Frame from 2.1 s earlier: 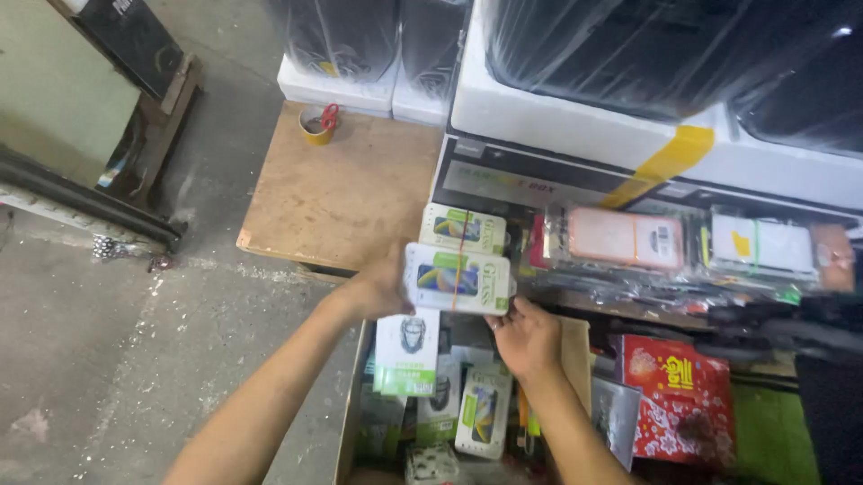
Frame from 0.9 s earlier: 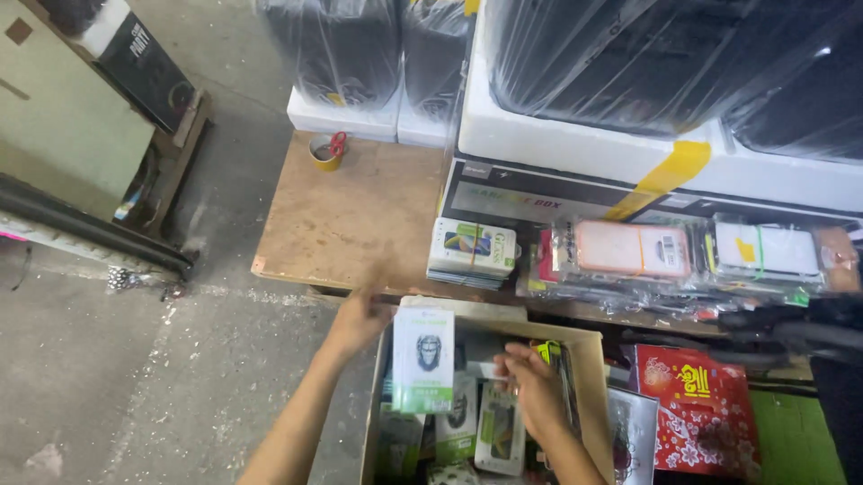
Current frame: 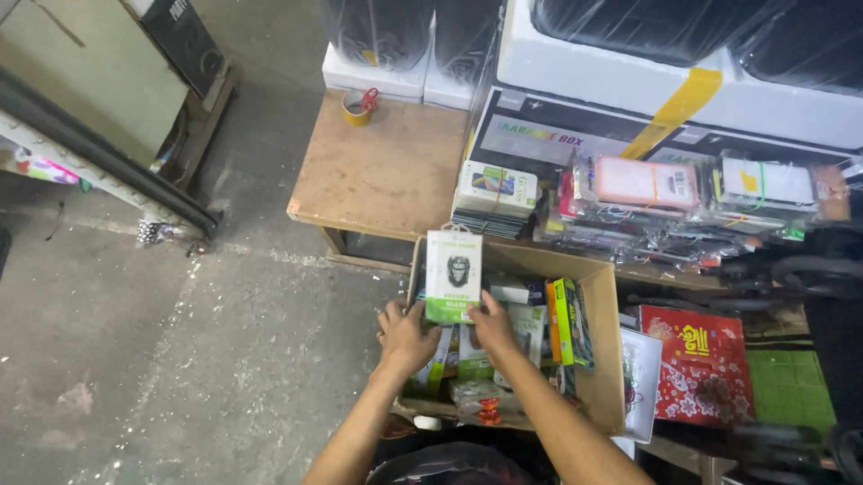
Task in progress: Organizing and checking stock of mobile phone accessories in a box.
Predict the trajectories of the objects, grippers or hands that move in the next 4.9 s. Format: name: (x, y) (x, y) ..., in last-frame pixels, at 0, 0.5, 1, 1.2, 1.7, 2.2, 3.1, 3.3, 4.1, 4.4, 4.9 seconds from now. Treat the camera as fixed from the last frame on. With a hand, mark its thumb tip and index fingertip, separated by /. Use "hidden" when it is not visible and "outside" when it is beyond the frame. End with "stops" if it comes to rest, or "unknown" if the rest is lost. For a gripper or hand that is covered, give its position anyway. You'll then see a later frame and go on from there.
bunch of white and green glass screen protector packs: (523, 337) (523, 337) (523, 337) (515, 347) (543, 355) (529, 360) (514, 365) (509, 362) (425, 361) (414, 363) (417, 360)
left hand: (437, 334)/(422, 302) (422, 337)/(410, 309) (487, 388)/(479, 368) (493, 389)/(486, 374) (489, 377)/(481, 359) (489, 369)/(505, 351) (492, 375)/(496, 358) (498, 376)/(499, 358) (426, 388)/(428, 349) (407, 390)/(418, 359) (417, 383)/(420, 352)
right hand: (467, 304)/(480, 291) (501, 329)/(505, 316) (517, 371)/(520, 364) (511, 364)/(520, 365) (561, 378)/(552, 375) (572, 384)/(560, 371) (560, 379)/(552, 366) (548, 380)/(543, 365) (507, 345)/(511, 336) (489, 338)/(490, 331) (496, 342)/(493, 341)

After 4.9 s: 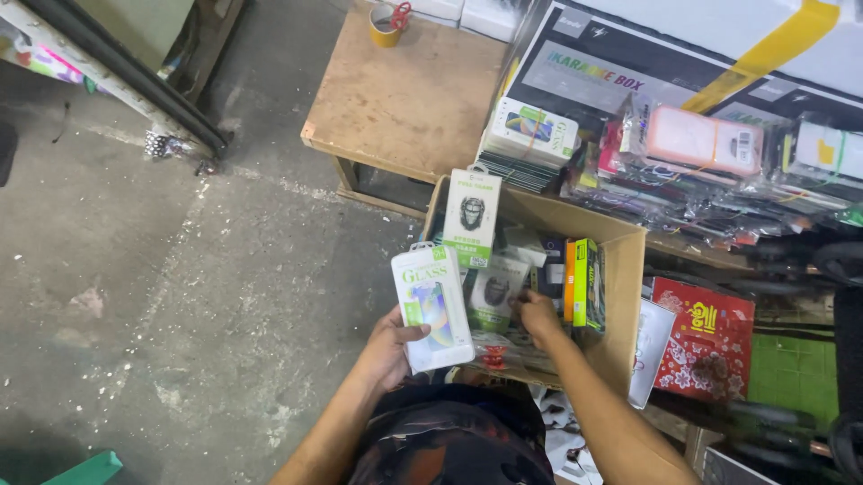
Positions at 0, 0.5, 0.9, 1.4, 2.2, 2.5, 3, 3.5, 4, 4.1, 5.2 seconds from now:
bunch of white and green glass screen protector packs: (431, 307) (443, 304) (471, 303) (484, 294) (484, 301) (489, 311) (423, 320) (419, 329) (496, 315) (497, 317) (455, 325)
screen protector pack with gorilla picture: (495, 292) (507, 291) hidden hidden hidden hidden (507, 293) (513, 286) (536, 322) (536, 323) (500, 315)
left hand: (428, 330)/(433, 300) (442, 325)/(439, 300) (473, 324)/(468, 300) (468, 295)/(472, 285) (470, 304)/(473, 291) (484, 318)/(485, 301) (418, 323)/(423, 306) (418, 333)/(416, 315) (491, 320)/(489, 291) (491, 323)/(488, 292) (445, 333)/(450, 313)
right hand: (509, 299)/(506, 298) (524, 302)/(522, 290) (491, 302)/(493, 285) (526, 295)/(517, 289) (526, 299)/(507, 297) (505, 316)/(502, 307) (550, 301)/(547, 292) (522, 295)/(523, 296) (543, 322)/(535, 313) (544, 324)/(536, 313) (482, 331)/(473, 323)

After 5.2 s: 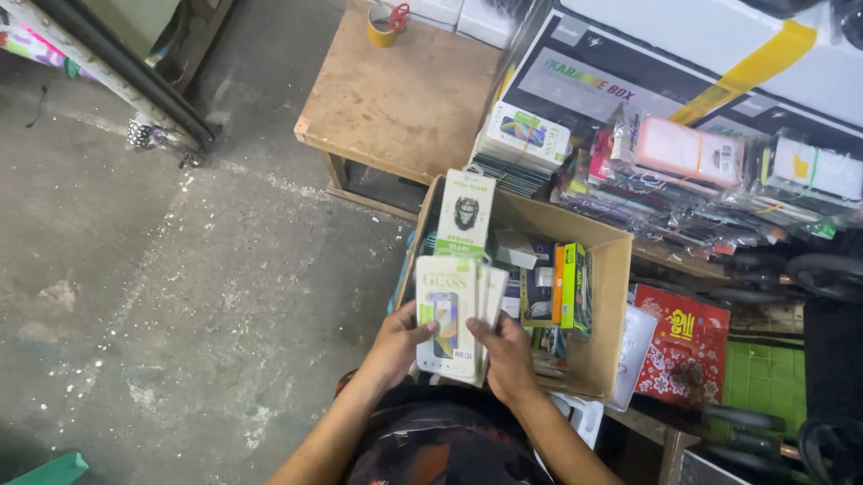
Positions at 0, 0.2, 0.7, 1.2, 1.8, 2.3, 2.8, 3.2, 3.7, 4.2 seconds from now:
bunch of white and green glass screen protector packs: (446, 317) (435, 315) (372, 296) (404, 305) (490, 314) (554, 331) (600, 370) (541, 340) (535, 343) (549, 338)
screen protector pack with gorilla picture: (491, 307) (479, 310) (478, 242) (450, 208) stops
left hand: (436, 324)/(442, 305) (427, 325)/(434, 307) (368, 311)/(366, 281) (399, 319)/(397, 289) (484, 312)/(480, 302) (556, 328)/(550, 310) (590, 357)/(582, 344) (533, 330)/(521, 317) (528, 335)/(512, 319) (544, 328)/(529, 316)
right hand: (473, 322)/(464, 315) (487, 310)/(471, 309) (497, 244)/(499, 228) (487, 261)/(498, 244) (502, 328)/(510, 310) (573, 341)/(574, 326) (635, 360)/(621, 342) (621, 380)/(621, 376) (592, 357)/(591, 366) (616, 373)/(613, 377)

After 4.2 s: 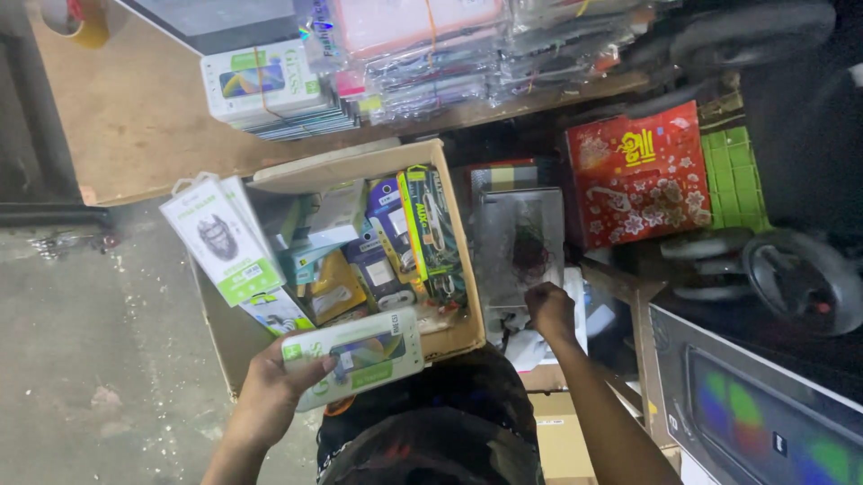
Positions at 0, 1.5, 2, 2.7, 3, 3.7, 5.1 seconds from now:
right hand: (527, 290)/(529, 293) (537, 248)/(538, 246) (529, 278)/(533, 264) (516, 252)/(518, 249) (520, 257)/(531, 255) (533, 256)/(529, 254) (535, 284)/(529, 280)

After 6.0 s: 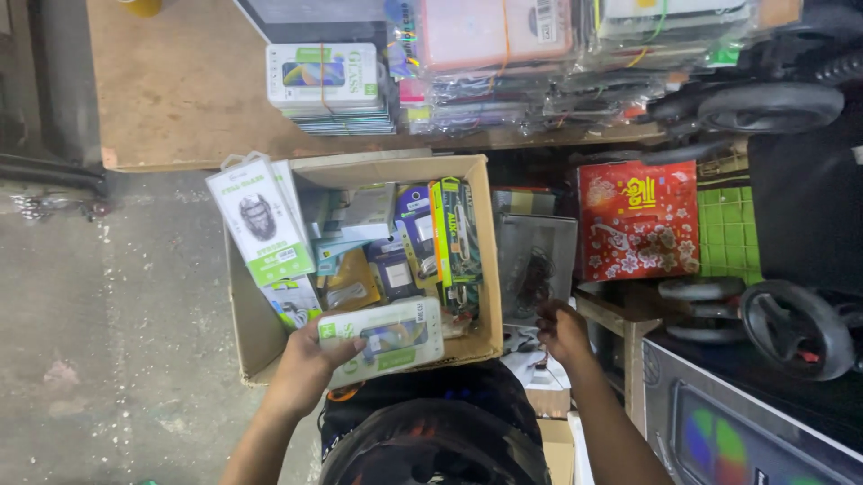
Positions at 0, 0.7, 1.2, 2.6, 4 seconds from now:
bunch of white and green glass screen protector packs: (382, 341) (364, 358) (364, 359) (372, 355) (401, 340)
left hand: (361, 342)/(361, 323) (344, 360)/(338, 342) (343, 360)/(339, 344) (350, 358)/(348, 338) (362, 348)/(365, 323)
right hand: (551, 302)/(549, 296) (535, 285)/(532, 283) (529, 279)/(528, 276) (538, 302)/(532, 299) (494, 307)/(473, 296)

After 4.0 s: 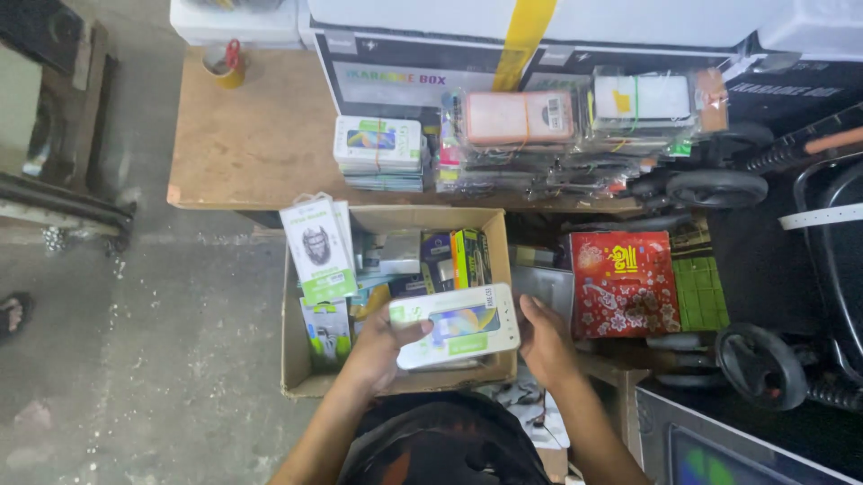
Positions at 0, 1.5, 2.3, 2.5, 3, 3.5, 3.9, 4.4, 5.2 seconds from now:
bunch of white and green glass screen protector packs: (454, 325) (416, 324) (444, 356) (442, 345) (423, 339) (422, 379) (435, 380) (409, 363) (423, 373)
left hand: (428, 324)/(427, 309) (416, 320)/(414, 295) (445, 353)/(474, 300) (445, 336)/(466, 302) (422, 331)/(439, 311) (397, 398)/(426, 364) (403, 409)/(457, 363) (398, 366)/(425, 324) (424, 377)/(468, 323)
right hand: (527, 301)/(509, 295) (462, 283)/(468, 289) (467, 314)/(464, 305) (465, 314)/(478, 300) (470, 312)/(468, 298) (456, 376)/(454, 368) (457, 372)/(460, 349) (446, 372)/(454, 313) (448, 369)/(459, 333)

